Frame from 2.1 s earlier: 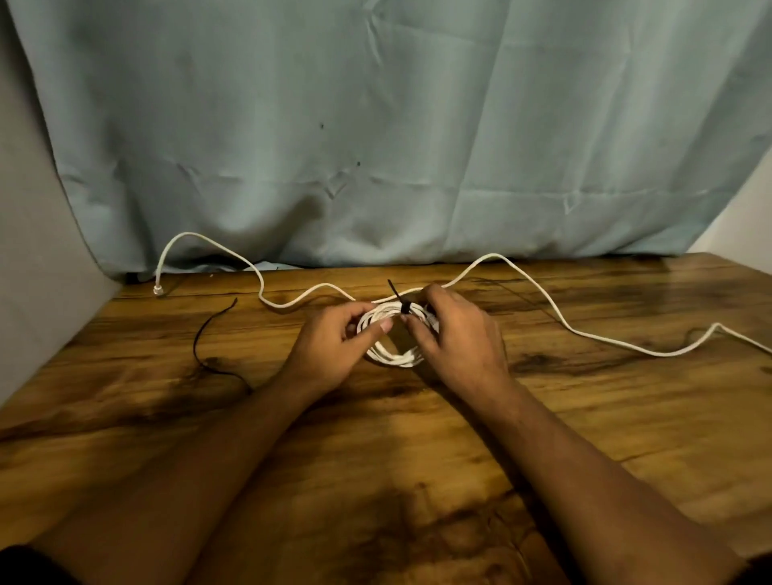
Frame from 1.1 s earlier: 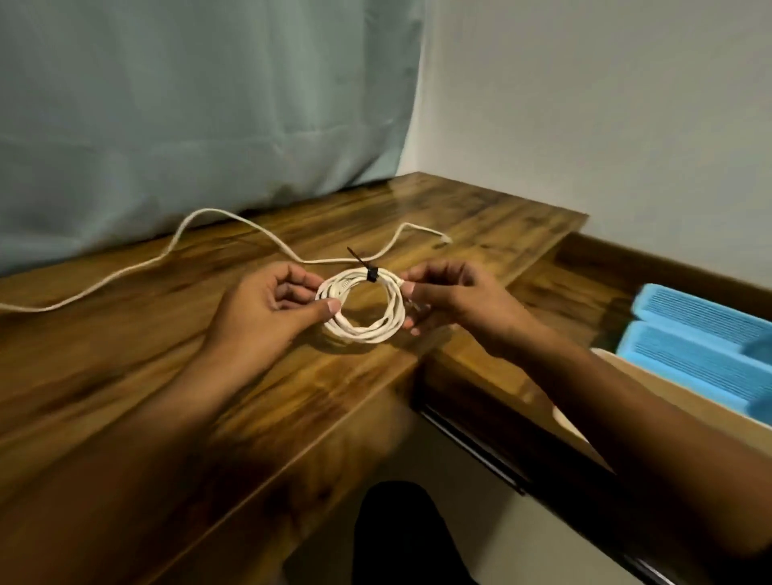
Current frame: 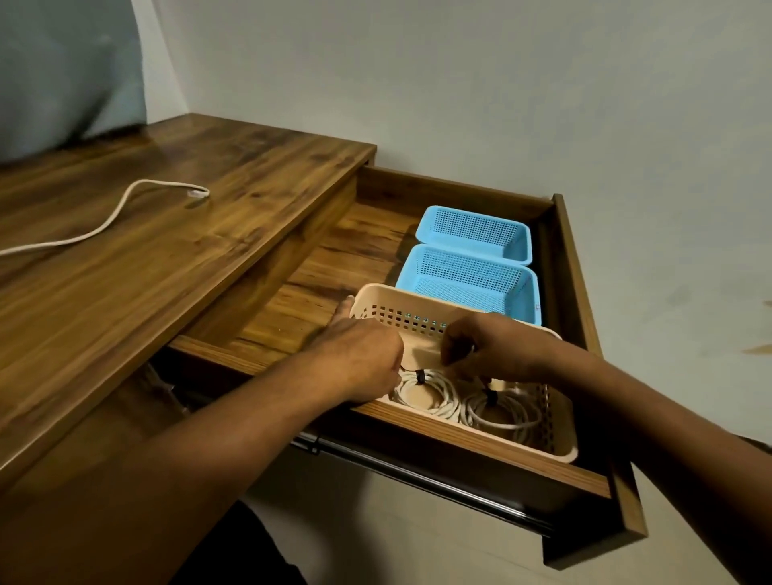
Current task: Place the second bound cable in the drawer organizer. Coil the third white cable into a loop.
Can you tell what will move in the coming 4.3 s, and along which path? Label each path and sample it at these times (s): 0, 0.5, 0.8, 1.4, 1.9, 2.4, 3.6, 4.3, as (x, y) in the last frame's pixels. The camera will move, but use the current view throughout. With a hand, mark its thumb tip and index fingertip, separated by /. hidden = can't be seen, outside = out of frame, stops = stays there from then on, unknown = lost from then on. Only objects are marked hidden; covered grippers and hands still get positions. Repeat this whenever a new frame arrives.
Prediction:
long white cable: (111, 221) (111, 221) (111, 221) (111, 221) outside outside outside outside
left hand: (400, 367)/(395, 366) (367, 313)/(378, 313) (101, 276)/(119, 270) outside outside outside outside unknown
right hand: (451, 370)/(449, 362) (400, 333)/(401, 324) (161, 289)/(169, 282) outside outside outside outside outside

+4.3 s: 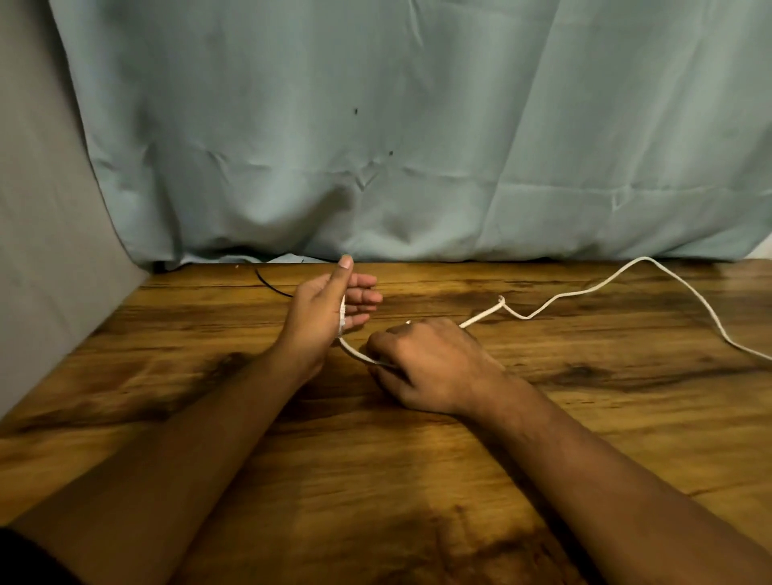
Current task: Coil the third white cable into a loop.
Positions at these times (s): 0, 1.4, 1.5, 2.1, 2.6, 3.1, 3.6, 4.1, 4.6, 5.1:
long white cable: (502, 304) (561, 384) (550, 370) (546, 366) (543, 341) (408, 311) (348, 315) (367, 318) (405, 321) (355, 301)
left hand: (349, 259)/(376, 282) (374, 266)/(382, 281) (358, 259)/(365, 273) (356, 272)/(366, 284) (394, 289)/(414, 313) (388, 266)/(390, 286) (328, 255)/(341, 265) (378, 289)/(391, 314) (405, 282)/(413, 302) (353, 251)/(364, 261)
right hand: (372, 366)/(376, 355) (409, 321)/(394, 293) (409, 336)/(391, 294) (388, 349)/(376, 341) (424, 283)/(424, 282) (416, 301)/(417, 299) (376, 346)/(379, 343) (402, 301)/(396, 294) (414, 289)/(406, 273) (388, 340)/(393, 333)

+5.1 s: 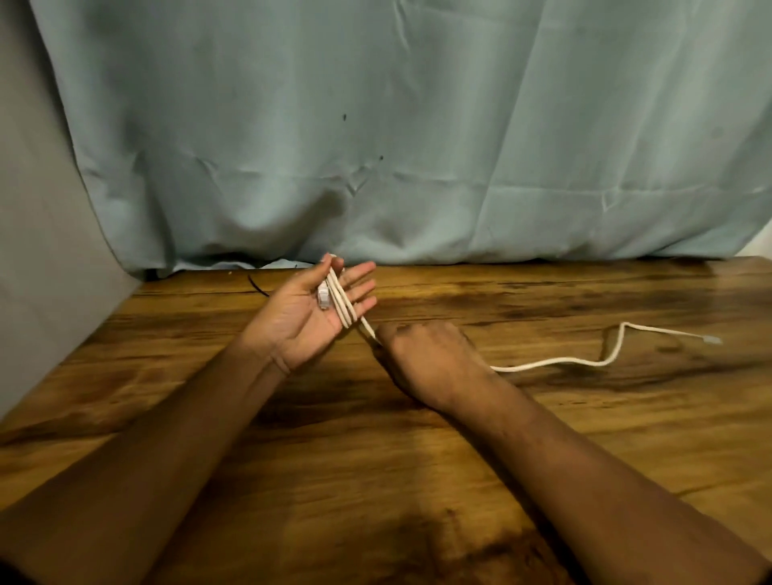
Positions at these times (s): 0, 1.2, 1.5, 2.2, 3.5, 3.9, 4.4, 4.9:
long white cable: (345, 306) (408, 326) (397, 320) (329, 308) (399, 321) (320, 308) (333, 312) (394, 340)
left hand: (342, 257)/(353, 266) (402, 298)/(414, 319) (383, 277)/(391, 291) (322, 266)/(339, 270) (389, 278)/(396, 292) (299, 255)/(308, 262) (345, 283)/(351, 301) (399, 299)/(399, 328)
right hand: (379, 344)/(384, 337) (433, 280)/(433, 292) (410, 303)/(417, 314) (361, 358)/(367, 354) (409, 308)/(408, 309) (359, 363)/(362, 361) (374, 319)/(369, 307) (411, 296)/(400, 284)

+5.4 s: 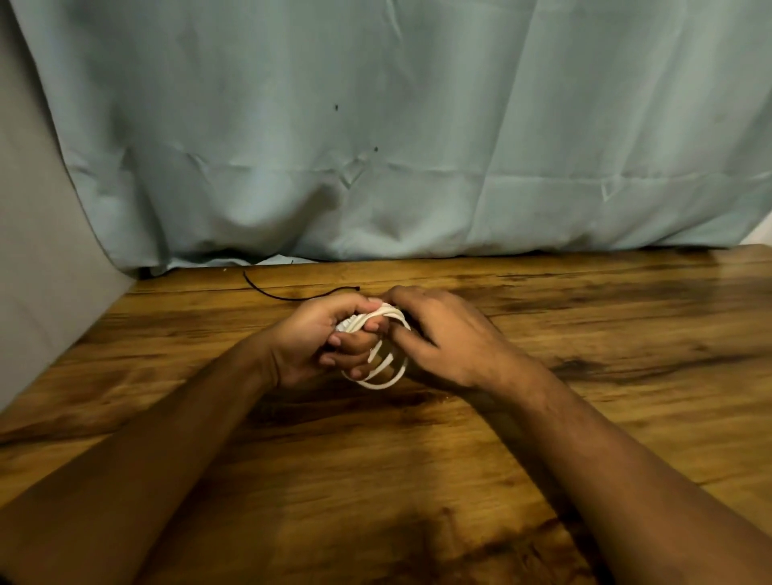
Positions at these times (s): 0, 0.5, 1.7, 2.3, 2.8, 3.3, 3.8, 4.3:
long white cable: (376, 343) (383, 342) (383, 339) (385, 337) (399, 339) (405, 338) (369, 332) (392, 333)
left hand: (380, 307)/(371, 331) (390, 313)/(383, 308) (374, 324)/(366, 328) (372, 312)/(363, 300) (393, 329)/(376, 343) (398, 327)/(391, 344) (359, 311)/(359, 301) (379, 314)/(372, 333)
right hand: (383, 322)/(381, 312) (391, 319)/(404, 319) (386, 312)/(402, 342) (392, 316)/(406, 317) (403, 314)/(417, 305) (410, 316)/(418, 318) (364, 316)/(366, 341) (401, 317)/(406, 312)

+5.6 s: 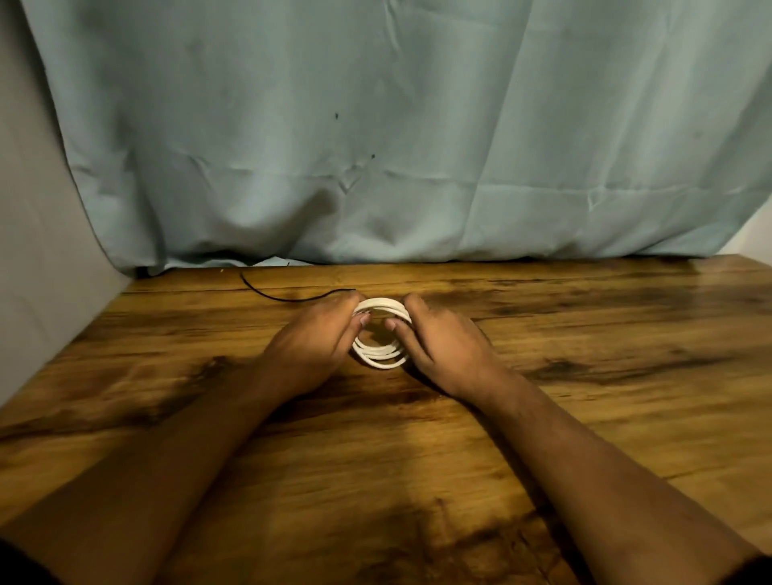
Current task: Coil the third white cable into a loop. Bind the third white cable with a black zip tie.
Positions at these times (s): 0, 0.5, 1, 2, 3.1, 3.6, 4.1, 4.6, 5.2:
long white cable: (381, 333) (388, 331) (383, 334) (258, 279) (341, 298) (354, 291) (367, 294) (383, 294) (386, 309)
black zip tie: (293, 300) (293, 300) (293, 300) (290, 297) (391, 330) (408, 311) (395, 317) (403, 326) (392, 296)
left hand: (368, 314)/(369, 311) (375, 312)/(369, 298) (375, 317)/(375, 321) (237, 257)/(256, 268) (323, 273)/(337, 287) (335, 265)/(351, 278) (351, 269)/(364, 285) (373, 270)/(375, 293) (366, 270)/(376, 284)
right hand: (387, 321)/(398, 311) (396, 315)/(400, 315) (390, 318)/(403, 310) (313, 316)/(319, 311) (399, 336)/(413, 328) (416, 310)/(413, 315) (395, 329)/(394, 317) (400, 336)/(405, 331) (390, 311)/(398, 302)

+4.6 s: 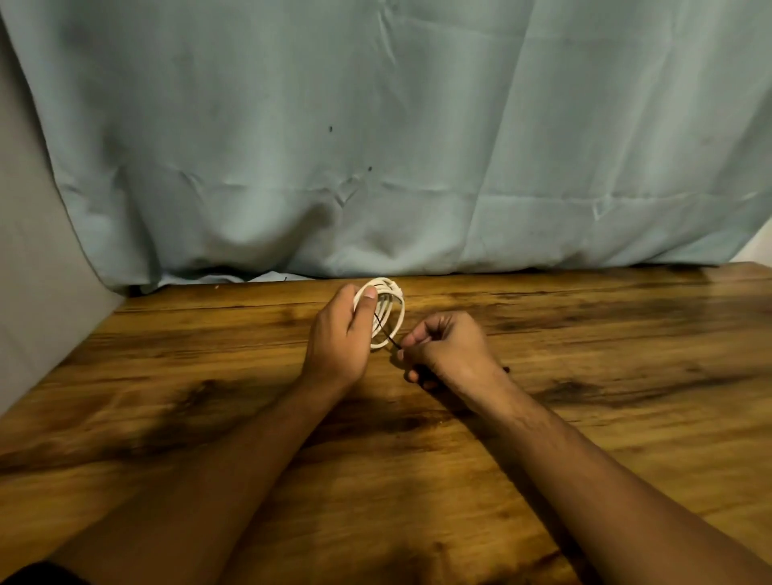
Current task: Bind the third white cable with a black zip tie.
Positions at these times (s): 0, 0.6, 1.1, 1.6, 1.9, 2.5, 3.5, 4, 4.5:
long white cable: (380, 312) (384, 328) (379, 333) (360, 331) (361, 332) (367, 334) (384, 337) stops
black zip tie: (401, 347) (389, 315) (389, 322) (399, 294) (408, 297) (417, 322) (433, 344) (427, 353) (403, 380)
left hand: (369, 288)/(372, 311) (362, 287)/(373, 302) (374, 291)/(372, 309) (355, 289)/(356, 304) (358, 289)/(361, 298) (369, 293)/(377, 297) (394, 312)/(403, 304) (396, 312)/(405, 303) (399, 316)/(406, 313)
right hand: (398, 356)/(403, 351) (387, 330)/(396, 321) (384, 331)/(401, 325) (437, 283)/(422, 270) (450, 266)/(436, 255) (441, 266)/(440, 265) (418, 288)/(416, 301) (411, 298)/(406, 308) (409, 314)/(412, 311)

